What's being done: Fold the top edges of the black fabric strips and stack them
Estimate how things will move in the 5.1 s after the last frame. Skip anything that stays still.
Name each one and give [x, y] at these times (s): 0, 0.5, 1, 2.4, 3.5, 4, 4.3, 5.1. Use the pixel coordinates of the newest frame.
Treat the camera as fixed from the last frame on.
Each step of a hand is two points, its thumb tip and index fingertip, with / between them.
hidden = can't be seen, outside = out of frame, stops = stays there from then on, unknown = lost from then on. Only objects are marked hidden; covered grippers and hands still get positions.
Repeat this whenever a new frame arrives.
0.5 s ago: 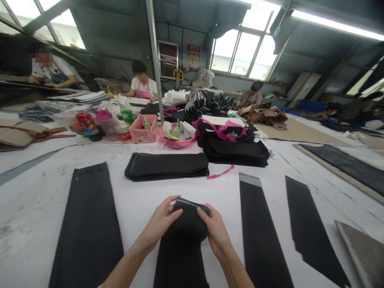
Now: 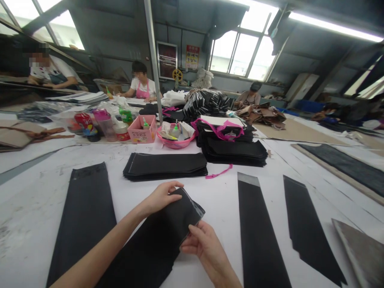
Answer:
black fabric strip with folded edge: [150, 250] [166, 263] [175, 255] [183, 249] [183, 250] [186, 244] [189, 242] [188, 238]
left hand: [182, 196]/[184, 188] [195, 211]/[199, 204] [205, 212]/[213, 208] [211, 217]/[217, 213] [211, 220]/[219, 217] [210, 219]/[219, 215] [204, 214]/[210, 213] [203, 202]/[201, 192]
right hand: [190, 224]/[187, 225] [212, 235]/[216, 238] [221, 219]/[217, 216] [226, 227]/[218, 218] [232, 232]/[223, 223] [226, 225]/[220, 221] [225, 225]/[223, 227] [216, 212]/[216, 213]

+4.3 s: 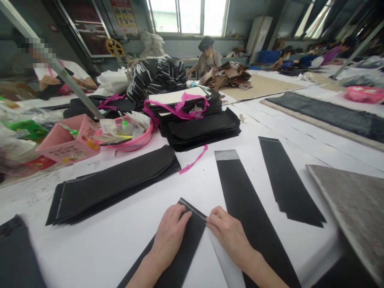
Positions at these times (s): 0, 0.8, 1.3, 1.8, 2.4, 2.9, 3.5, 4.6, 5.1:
black fabric strip with folded edge: [171, 268] [169, 265] [161, 285] outside outside outside outside outside outside
left hand: [185, 219]/[191, 214] [178, 208]/[174, 196] [176, 222]/[177, 225] [168, 231]/[170, 237] [161, 257]/[171, 242] [163, 250]/[169, 251] [161, 258]/[166, 259] [144, 256]/[150, 259] [154, 271]/[159, 269]
right hand: [211, 221]/[209, 224] [196, 212]/[198, 214] [183, 218]/[182, 224] [176, 234]/[177, 240] [175, 245]/[173, 252] [172, 251]/[173, 261] [174, 257]/[174, 270] [216, 235]/[211, 234] [169, 262]/[175, 277]

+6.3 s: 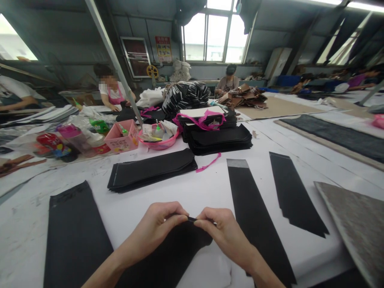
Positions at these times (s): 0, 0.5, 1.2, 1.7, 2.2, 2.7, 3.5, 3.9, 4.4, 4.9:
black fabric strip with folded edge: [159, 264] [159, 264] [160, 264] [160, 266] [152, 267] outside [147, 186] [150, 160] [150, 167] [150, 167]
left hand: [188, 217]/[188, 224] [184, 218]/[190, 223] [180, 217]/[183, 222] [186, 219]/[190, 224] [178, 214]/[187, 217] [177, 213]/[176, 208] [81, 161]/[85, 164] [108, 158]/[104, 158] [91, 195]/[90, 192] [49, 285]/[56, 277]
right hand: [196, 222]/[201, 233] [204, 225]/[208, 233] [218, 222]/[209, 218] [198, 224]/[194, 230] [208, 217]/[205, 222] [189, 206]/[187, 201] [203, 189]/[206, 184] [186, 144]/[192, 139] [168, 194]/[165, 189] outside

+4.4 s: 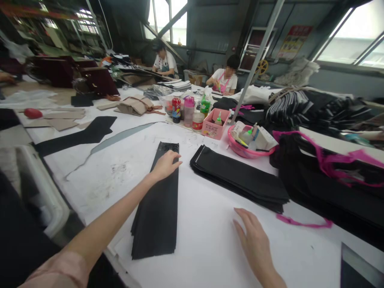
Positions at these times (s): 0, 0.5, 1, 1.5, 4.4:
black fabric strip with glossy end: [160, 202] [160, 202] [155, 197] [161, 198] outside
left hand: [181, 162]/[181, 159] [143, 209]/[145, 203] [138, 210]/[141, 205] [157, 210]/[164, 205] [198, 238]/[204, 231]
right hand: [239, 220]/[237, 209] [144, 256]/[152, 231] [162, 241]/[159, 240] [167, 244]/[163, 241] outside

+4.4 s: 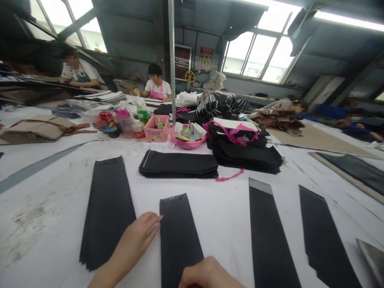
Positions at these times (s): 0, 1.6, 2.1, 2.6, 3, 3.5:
black fabric strip with glossy end: [181, 248] [189, 256] stops
black fabric strip with grey end: [270, 238] [270, 238] [270, 238] [279, 247] [283, 245] [279, 243]
left hand: [158, 225]/[163, 218] [169, 253]/[178, 235] unknown

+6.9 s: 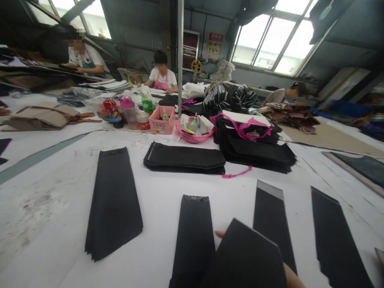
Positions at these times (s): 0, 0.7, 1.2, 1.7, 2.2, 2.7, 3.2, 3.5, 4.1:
black fabric strip with grey end: [245, 262] [207, 250] [203, 251] [196, 246] [195, 239] [196, 236] stops
right hand: [231, 239]/[225, 237] [217, 225]/[214, 226] [218, 227]/[210, 219] [208, 208]/[208, 216] [205, 204]/[212, 215] stops

